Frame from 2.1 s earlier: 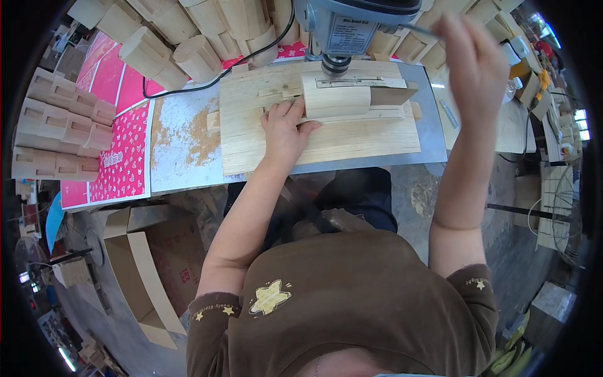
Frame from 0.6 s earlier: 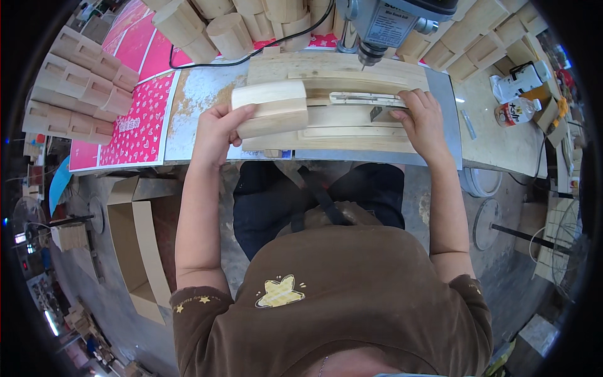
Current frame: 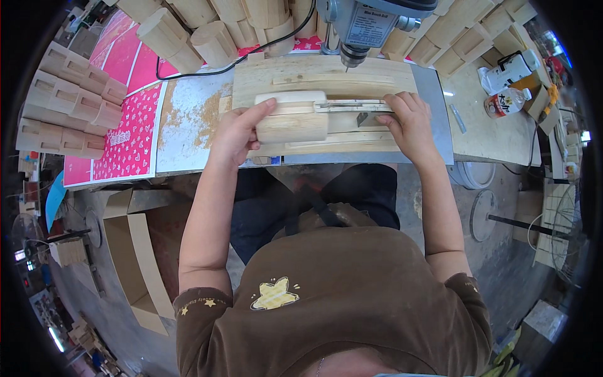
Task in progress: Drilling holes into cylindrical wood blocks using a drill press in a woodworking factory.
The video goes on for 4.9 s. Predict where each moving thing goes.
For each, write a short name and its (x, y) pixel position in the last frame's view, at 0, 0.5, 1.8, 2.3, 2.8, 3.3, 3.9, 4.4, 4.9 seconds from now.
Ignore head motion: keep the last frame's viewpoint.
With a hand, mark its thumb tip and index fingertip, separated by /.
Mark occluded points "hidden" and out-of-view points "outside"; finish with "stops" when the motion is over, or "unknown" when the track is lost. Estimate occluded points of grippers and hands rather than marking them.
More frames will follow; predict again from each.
slotted cylindrical wood block: (291, 117) (340, 92) (327, 88) (352, 88) (352, 89) (349, 89) (313, 101) (268, 129) (285, 128)
wooden jig with metal guide arm: (360, 121) (381, 95) (374, 93) (398, 94) (398, 94) (395, 94) (372, 104) (353, 127) (361, 126)
drill press feed handle: (409, 24) (409, 24) (415, 47) (446, 7) (420, 47) (444, 7) (409, 23) stops
left hand: (271, 98)/(267, 115) (325, 136)/(306, 97) (308, 119)/(296, 90) (328, 117)/(321, 89) (328, 118)/(320, 88) (326, 118)/(317, 90) (293, 124)/(287, 106) (241, 124)/(241, 139) (262, 119)/(261, 134)
right hand: (382, 118)/(386, 100) (386, 96)/(389, 72) (405, 79)/(401, 67) outside (418, 82)/(414, 75) outside (393, 102)/(398, 86) (379, 122)/(383, 103) (388, 122)/(392, 104)

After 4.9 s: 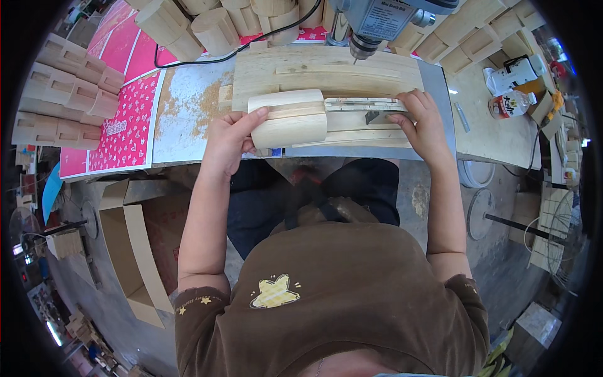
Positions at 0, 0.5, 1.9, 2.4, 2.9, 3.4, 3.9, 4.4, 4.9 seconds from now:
slotted cylindrical wood block: (287, 119) (348, 98) (332, 82) (358, 82) (355, 83) (356, 82) (327, 87) (164, 121) (55, 107)
wooden jig with metal guide arm: (366, 120) (390, 105) (381, 87) (405, 89) (400, 88) (402, 89) (380, 96) (352, 119) (357, 119)
drill press feed handle: (424, 18) (424, 18) (428, 45) (426, 21) (425, 45) (422, 31) (419, 17) stops
left hand: (264, 109)/(262, 125) (327, 123)/(310, 99) (313, 110)/(301, 79) (338, 109)/(327, 78) (336, 109)/(324, 79) (339, 107)/(326, 81) (308, 109)/(295, 92) (150, 125)/(154, 122) (53, 103)/(42, 112)
right hand: (393, 117)/(398, 99) (396, 108)/(401, 88) (414, 74)/(410, 63) outside (416, 76)/(411, 69) outside (401, 96)/(405, 80) (389, 114)/(391, 96) (397, 121)/(397, 101)

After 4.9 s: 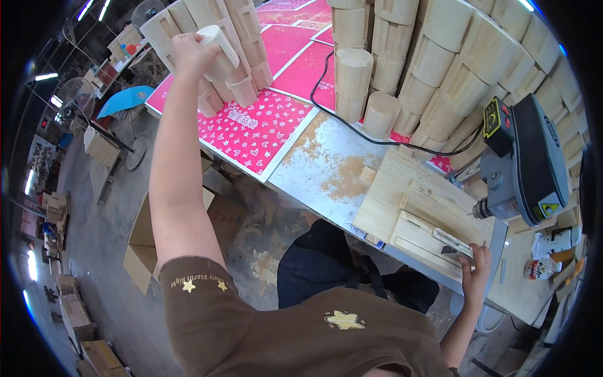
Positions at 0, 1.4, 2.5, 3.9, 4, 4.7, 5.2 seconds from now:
slotted cylindrical wood block: (219, 51) (226, 104) stops
slotted cylindrical wood block: (382, 114) (380, 111) (403, 225) (442, 212) (442, 212) (440, 210) (455, 220)
wooden jig with metal guide arm: (439, 247) (438, 248) (447, 251) (468, 232) (469, 233) (467, 231) (480, 240)
drill press feed handle: (517, 198) (517, 198) (517, 198) hidden hidden (514, 217) (518, 206)
left hand: (216, 45)/(198, 39) (389, 125)/(366, 104) (417, 220)/(415, 206) (416, 227)/(425, 198) (417, 227)/(425, 198) (415, 226)/(422, 197) (429, 231)/(438, 204)
right hand: (463, 261)/(472, 247) (459, 260)/(469, 246) (463, 256)/(470, 244) (565, 183)/(566, 172) (567, 172)/(564, 161) (497, 237)/(503, 225) (559, 163)/(555, 161)

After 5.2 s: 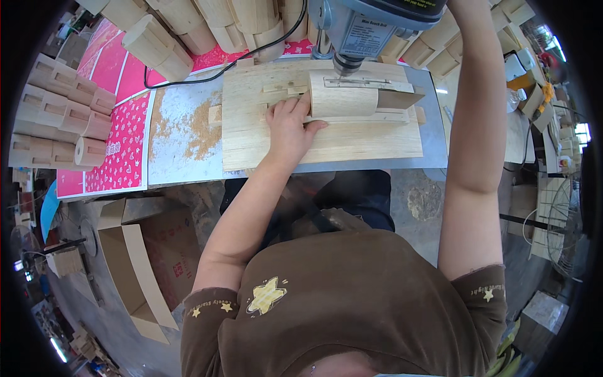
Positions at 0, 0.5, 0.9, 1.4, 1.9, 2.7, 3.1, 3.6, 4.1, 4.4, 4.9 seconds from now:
slotted cylindrical wood block: (344, 95) (340, 96) (341, 96) (338, 95) (230, 158) (278, 143) (334, 102) (317, 95) (316, 97) (317, 95) (342, 94)
wooden jig with metal guide arm: (391, 100) (384, 99) (389, 99) (381, 99) (349, 129) (342, 139) (378, 110) (367, 99) (365, 99) (366, 99) (390, 100)
drill press feed handle: (405, 32) (410, 57) (439, 32) (404, 31) (404, 31) (404, 31) (404, 31) (404, 31) (426, 42) (408, 55) (408, 33)
left hand: (322, 124)/(310, 91) (321, 126)/(310, 95) (321, 126)/(308, 97) (319, 124)/(305, 103) (211, 174)/(202, 160) (259, 136)/(255, 151) (318, 146)/(298, 106) (300, 128)/(283, 98) (300, 128)/(284, 99) (300, 127)/(286, 98) (316, 125)/(305, 95)
right hand: outside (405, 85)/(399, 83) (462, 18)/(452, 18) (385, 87)/(390, 72) (378, 125)/(384, 109) (368, 135)/(372, 117) (381, 110)/(387, 90) (417, 44)/(426, 27) (457, 39)/(447, 36) (396, 87)/(392, 80) outside

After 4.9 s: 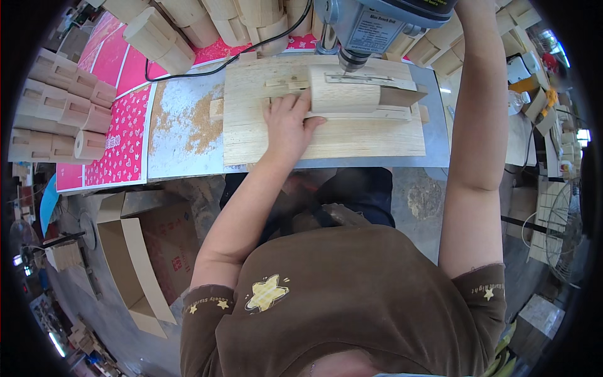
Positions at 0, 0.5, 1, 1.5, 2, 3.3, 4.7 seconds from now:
slotted cylindrical wood block: (345, 90) (342, 91) (343, 91) (327, 93) (211, 142) (327, 91) (319, 93)
wooden jig with metal guide arm: (393, 97) (390, 97) (391, 96) (374, 99) (355, 129) (375, 97) (369, 96)
drill press feed handle: (414, 30) (420, 52) (452, 22) (411, 27) (411, 27) (411, 27) (430, 45)
left hand: (317, 121)/(307, 91) (320, 122)/(309, 91) (320, 122)/(309, 92) (308, 119)/(296, 101) (191, 143)/(192, 138) (312, 130)/(292, 94) (301, 124)/(286, 93)
right hand: outside (423, 80)/(414, 76) (470, 6)/(461, 6) (388, 90)/(393, 76) (396, 128)/(398, 115) (382, 99)/(385, 76) (453, 56)/(441, 54)

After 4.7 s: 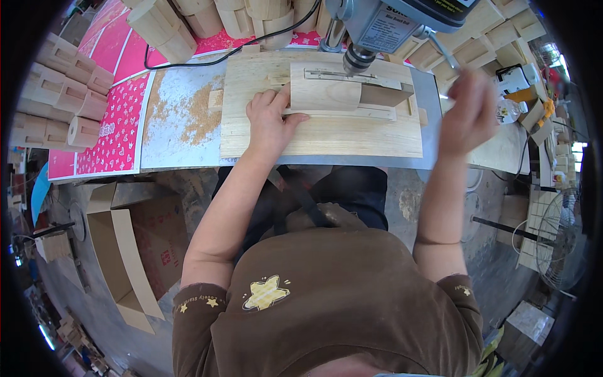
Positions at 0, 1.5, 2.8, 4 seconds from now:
slotted cylindrical wood block: (325, 89) (350, 90) (89, 122) (62, 126)
wooden jig with metal guide arm: (375, 96) (397, 99) (362, 142) (350, 144)
drill press feed handle: (443, 51) (420, 30) stops
left hand: (304, 119)/(292, 86) (332, 116)/(318, 89) (101, 126)/(87, 130) (174, 26)/(139, 35)
right hand: (465, 64)/(452, 61) (431, 37)/(429, 24) (406, 147)/(408, 134) (396, 152)/(399, 140)

